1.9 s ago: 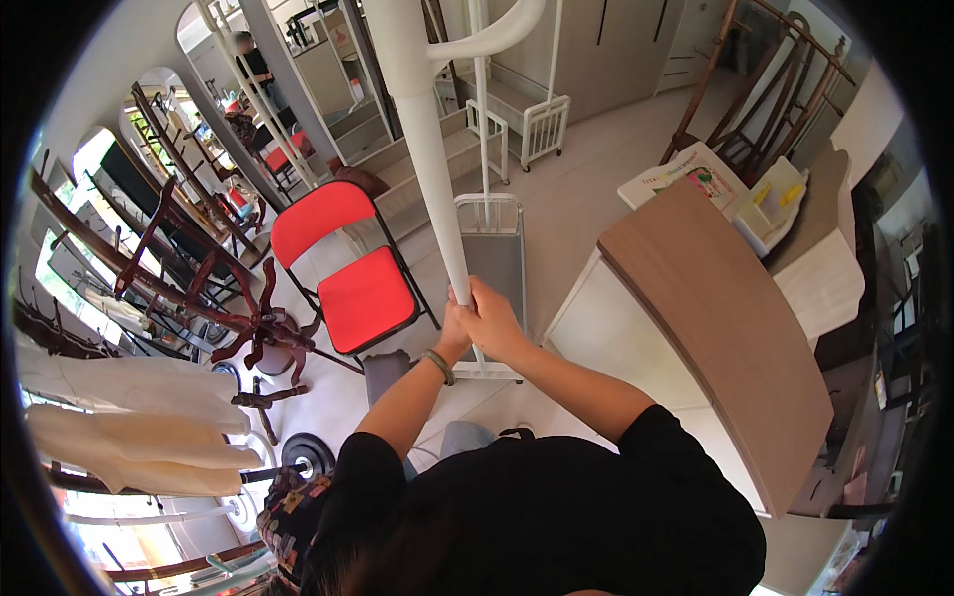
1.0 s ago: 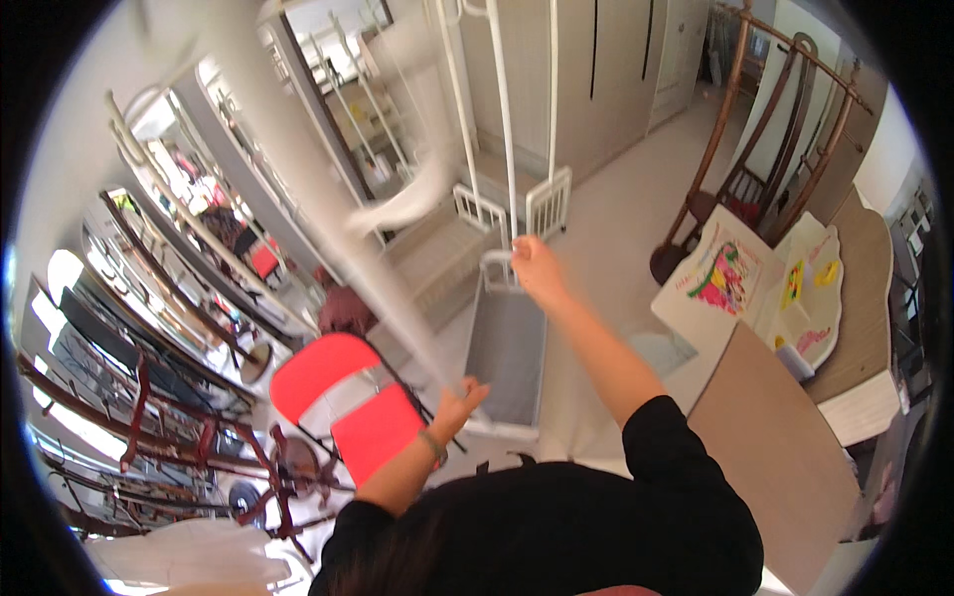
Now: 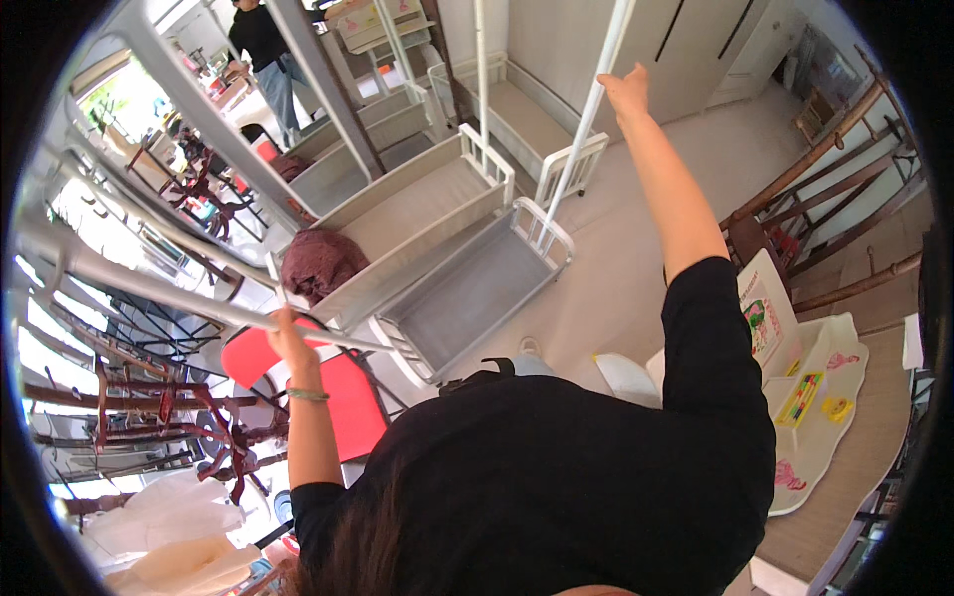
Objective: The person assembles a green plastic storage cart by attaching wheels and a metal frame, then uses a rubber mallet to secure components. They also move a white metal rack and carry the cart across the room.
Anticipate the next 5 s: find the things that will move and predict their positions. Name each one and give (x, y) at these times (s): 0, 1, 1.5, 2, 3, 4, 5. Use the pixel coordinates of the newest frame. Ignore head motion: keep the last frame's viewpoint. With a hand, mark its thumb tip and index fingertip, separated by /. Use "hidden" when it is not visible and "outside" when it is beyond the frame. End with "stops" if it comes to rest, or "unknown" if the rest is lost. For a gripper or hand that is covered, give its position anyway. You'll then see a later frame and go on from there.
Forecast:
white metal garment rack with gray shelf: (470, 295) (639, 158) (698, 131) (697, 113) (686, 101) (685, 88) (683, 92)
left hand: (284, 306)/(289, 311) (513, 149)/(511, 146) (662, 103)/(655, 96) (695, 86)/(686, 79) (660, 59)/(655, 56) (657, 57)/(650, 52) (633, 139)/(636, 141)
right hand: (596, 76)/(635, 65) (728, 80)/(737, 86) (693, 79)/(689, 67) (716, 47)/(718, 47) (733, 80)/(746, 85) (740, 46)/(742, 52) (639, 72)/(639, 75)

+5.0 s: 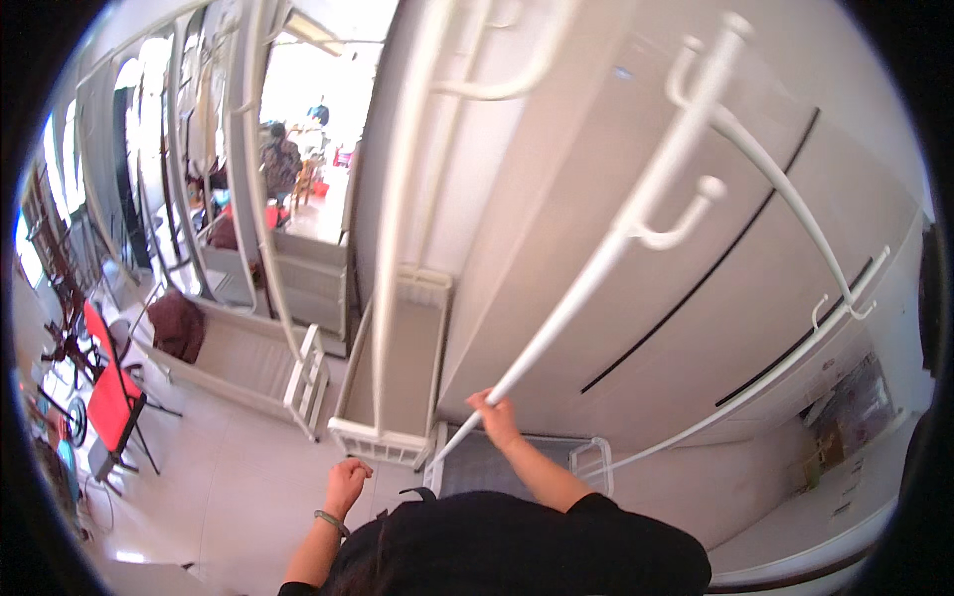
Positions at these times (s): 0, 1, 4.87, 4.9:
left hand: (360, 471)/(368, 475) (128, 504)/(137, 511) unknown
right hand: (474, 399)/(475, 402) (234, 364)/(238, 369) unknown

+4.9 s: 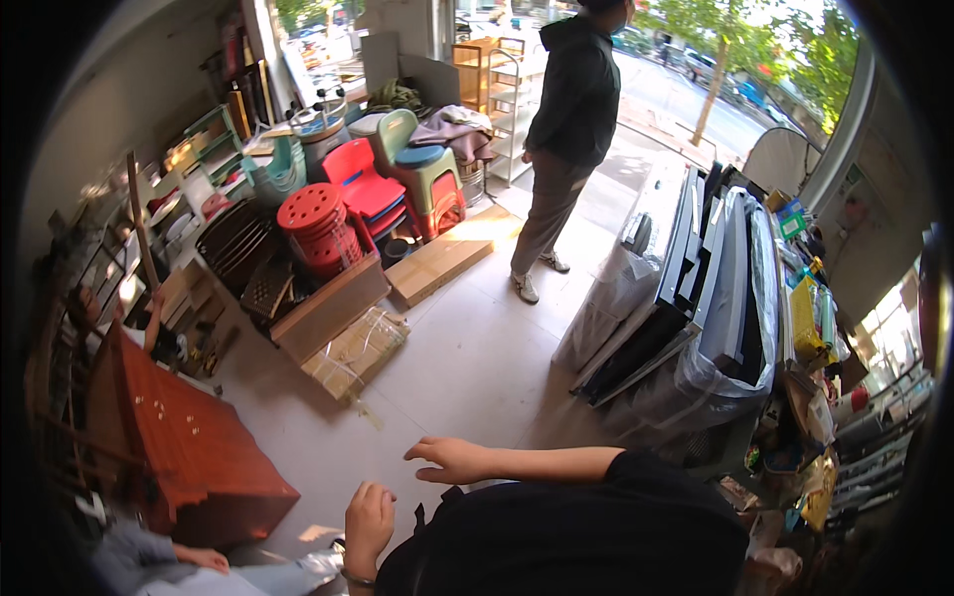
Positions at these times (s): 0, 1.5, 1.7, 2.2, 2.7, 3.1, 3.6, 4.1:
left hand: (385, 499)/(388, 500) (150, 303)/(152, 298) (145, 310)/(147, 313) (136, 270)/(137, 271) (152, 276)/(153, 277) (154, 291)/(153, 291) (171, 169)/(172, 170) (190, 146)/(190, 142)
right hand: (423, 475)/(413, 458) (186, 275)/(189, 272) (163, 270)/(164, 268) (192, 242)/(197, 241) (194, 202)/(198, 201) (199, 186)/(203, 184) (201, 172)/(207, 170) (193, 159)/(198, 153)

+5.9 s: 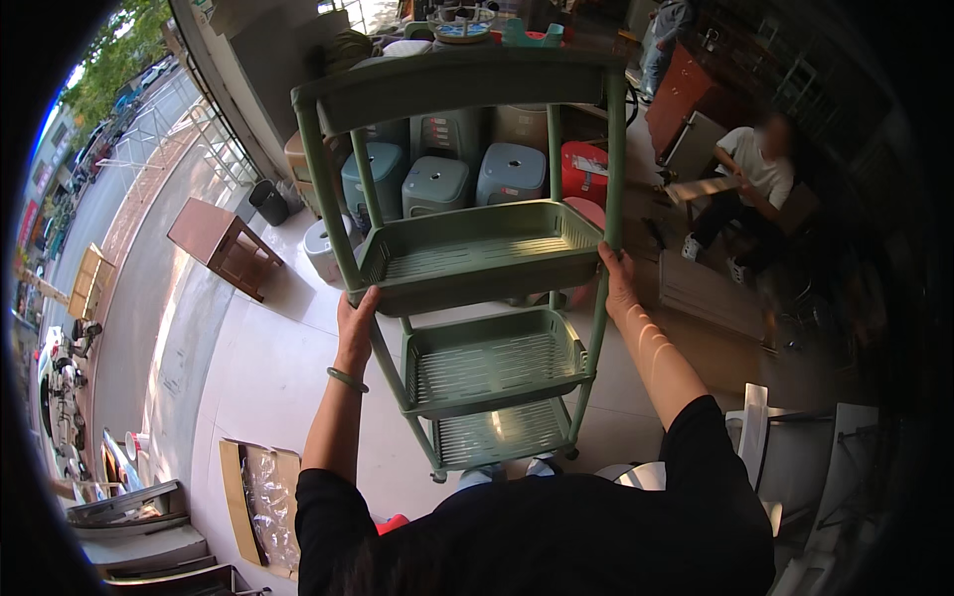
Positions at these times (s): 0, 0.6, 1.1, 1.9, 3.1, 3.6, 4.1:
green plastic tiered storage cart: (480, 283) (706, 172) (734, 209) (776, 146) (733, 49) (716, 19) outside
left hand: (373, 291)/(374, 287) outside (898, 201)/(840, 75) (717, 119)/(709, 121) (706, 25)/(703, 29) outside outside
right hand: (601, 247)/(602, 249) (765, 337)/(756, 321) (760, 337)/(744, 343) (862, 237)/(853, 235) (818, 95)/(805, 99) (788, 46)/(779, 51) outside

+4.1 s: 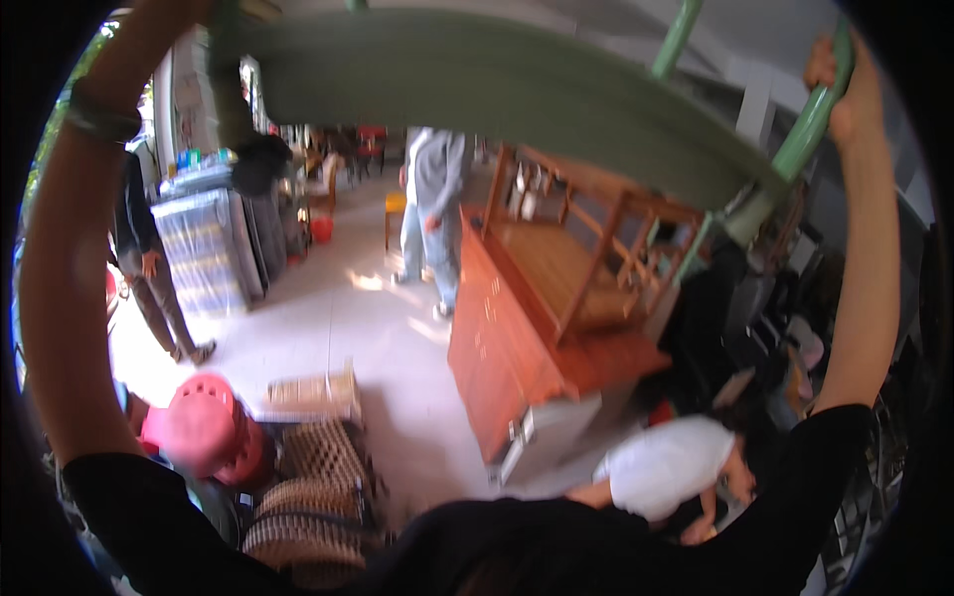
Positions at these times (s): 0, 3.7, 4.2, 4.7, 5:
green plastic tiered storage cart: (514, 82) hidden hidden (728, 180) (725, 185)

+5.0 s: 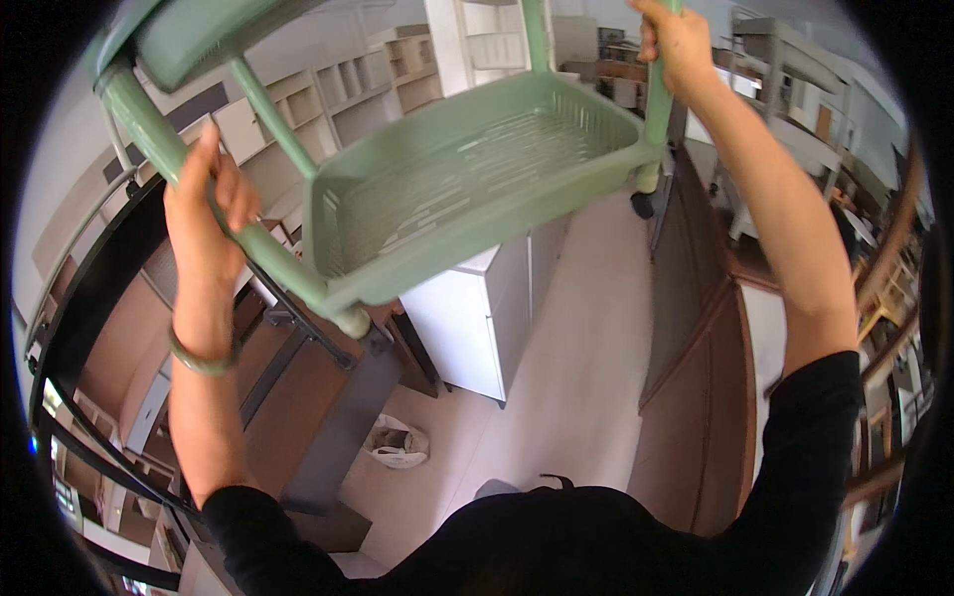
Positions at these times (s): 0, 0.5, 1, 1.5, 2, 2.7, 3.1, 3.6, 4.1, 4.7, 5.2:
green plastic tiered storage cart: (432, 134) (437, 128) (457, 121) (462, 137) (442, 178) (442, 141) (451, 146) (452, 153) (447, 156) (451, 151) (433, 150)
left hand: (206, 126)/(212, 166) (397, 129)/(393, 147) (421, 153)/(420, 166) (438, 155)/(436, 167) (427, 180)/(396, 180) (480, 487)/(484, 486) (476, 484)/(480, 485) (416, 325)/(415, 326) (389, 237)/(391, 243) (395, 257)/(395, 250) (394, 435)/(395, 431)
right hand: outside/(642, 16) (529, 91)/(538, 101) (504, 106)/(512, 115) (500, 107)/(506, 115) (514, 112)/(519, 104) (470, 268)/(462, 257) (472, 265)/(464, 256) (475, 264)/(486, 243) (480, 275)/(486, 251) (479, 275)/(486, 252) (484, 297)/(481, 276)

